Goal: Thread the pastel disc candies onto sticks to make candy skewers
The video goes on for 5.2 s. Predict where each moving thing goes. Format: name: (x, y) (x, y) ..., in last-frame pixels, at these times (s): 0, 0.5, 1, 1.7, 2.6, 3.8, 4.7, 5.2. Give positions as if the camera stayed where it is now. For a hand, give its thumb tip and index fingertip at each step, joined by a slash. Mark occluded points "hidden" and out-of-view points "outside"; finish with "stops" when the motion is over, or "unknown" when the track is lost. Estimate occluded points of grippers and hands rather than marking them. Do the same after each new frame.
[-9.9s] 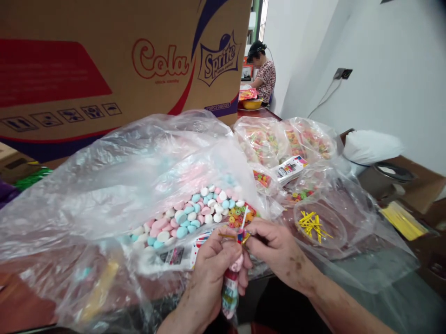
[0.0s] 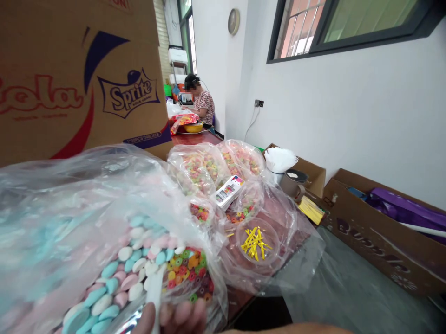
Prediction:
bunch of white plastic sticks: (225, 209) (100, 330) (162, 332) outside outside outside outside outside
blue disc candy: hidden hidden hidden hidden hidden (157, 309) (145, 333) (148, 330)

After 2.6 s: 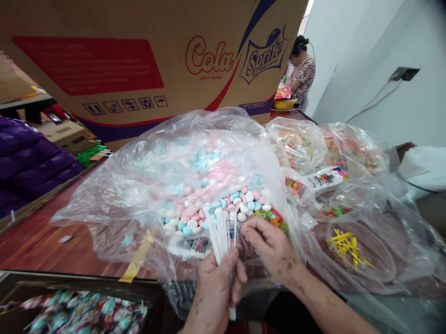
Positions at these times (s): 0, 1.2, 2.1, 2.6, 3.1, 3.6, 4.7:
bunch of white plastic sticks: (222, 249) (209, 239) (208, 240) (209, 241) (222, 243) (228, 242) (227, 242)
white disc candy: hidden (243, 236) hidden hidden (256, 220) (254, 220) hidden
blue disc candy: hidden (248, 227) (241, 235) (241, 235) (258, 213) (257, 213) (240, 244)
left hand: (238, 245)/(242, 257) (222, 238)/(224, 246) (223, 239)/(223, 250) (223, 240)/(225, 244) (233, 248)/(230, 269) (239, 249)/(237, 271) (240, 249)/(236, 266)
right hand: (250, 225)/(246, 231) (253, 226)/(245, 226) (246, 238)/(242, 241) (244, 240)/(242, 244) (257, 217)/(260, 216) (257, 216)/(261, 214) (248, 246)/(237, 240)

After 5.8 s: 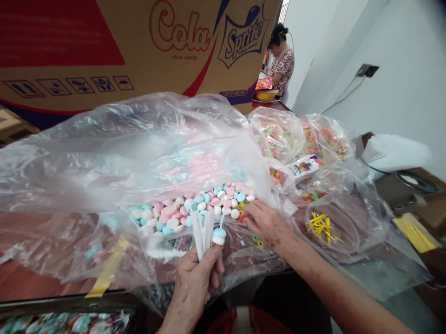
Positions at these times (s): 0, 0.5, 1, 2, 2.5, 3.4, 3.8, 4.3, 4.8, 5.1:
bunch of white plastic sticks: (203, 241) (205, 240) (205, 240) (201, 239) (205, 239) (218, 240) (219, 241) (216, 239) (211, 241) (188, 239)
white disc candy: (218, 240) (220, 240) (220, 241) (218, 241) (219, 240) (229, 245) (229, 246) (228, 244) (223, 246) (206, 238)
blue disc candy: (220, 234) (221, 233) (221, 233) (219, 234) (221, 233) (232, 238) (231, 239) (231, 238) (224, 242) (207, 232)
orange gummy ring: hidden hidden hidden (277, 175) (264, 190) (242, 219) (242, 215) (240, 219) (225, 236) (207, 224)
left hand: (219, 243)/(221, 268) (220, 243)/(221, 269) (221, 244)/(221, 268) (221, 241)/(221, 268) (221, 244)/(220, 270) (228, 248)/(227, 271) (229, 247)/(228, 272) (229, 247)/(228, 269) (227, 247)/(225, 259) (209, 242)/(210, 261)
right hand: (251, 215)/(247, 218) (256, 215)/(251, 215) (257, 214)/(254, 218) (285, 173)/(277, 175) (272, 200)/(267, 203) (244, 224)/(241, 215) (244, 220)/(241, 214) (247, 224)/(236, 217) (236, 243)/(221, 237) (236, 212)/(232, 209)

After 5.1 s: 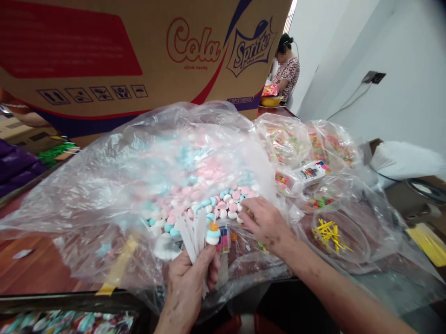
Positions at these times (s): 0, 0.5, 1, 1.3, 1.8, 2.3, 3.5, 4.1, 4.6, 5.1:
bunch of white plastic sticks: (194, 241) (198, 241) (198, 241) (200, 239) (206, 241) (215, 241) (215, 243) (208, 244) (192, 241) (201, 241)
white disc candy: (212, 240) (213, 243) (213, 242) (215, 244) (219, 245) (226, 248) (225, 248) (219, 250) (209, 243) (216, 245)
blue disc candy: (213, 235) (214, 236) (214, 235) (216, 237) (221, 238) (229, 242) (228, 241) (220, 246) (209, 237) (217, 240)
orange gummy ring: (213, 226) (214, 228) (215, 228) (218, 230) (223, 232) (231, 234) (230, 235) (219, 233) (209, 232) (218, 234)
pink disc candy: hidden hidden hidden hidden hidden (240, 213) (233, 222) (221, 238) (210, 226) (219, 229)
white disc candy: hidden hidden hidden hidden hidden (243, 207) (234, 216) (221, 218) (211, 220) (220, 222)
left hand: (215, 245)/(216, 264) (215, 244)/(215, 265) (216, 244)/(215, 267) (217, 245)/(216, 271) (221, 249)/(219, 273) (226, 249)/(223, 274) (225, 252)/(223, 274) (222, 251)/(219, 270) (210, 245)/(211, 268) (218, 247)/(215, 273)
right hand: (242, 216)/(237, 212) (238, 210)/(230, 205) (249, 213)/(242, 212) (242, 215)/(239, 217) (242, 219)/(235, 219) (239, 213)/(240, 208) (235, 223)/(224, 214) (230, 243)/(214, 226) (237, 232)/(236, 236) (255, 213)/(252, 219)

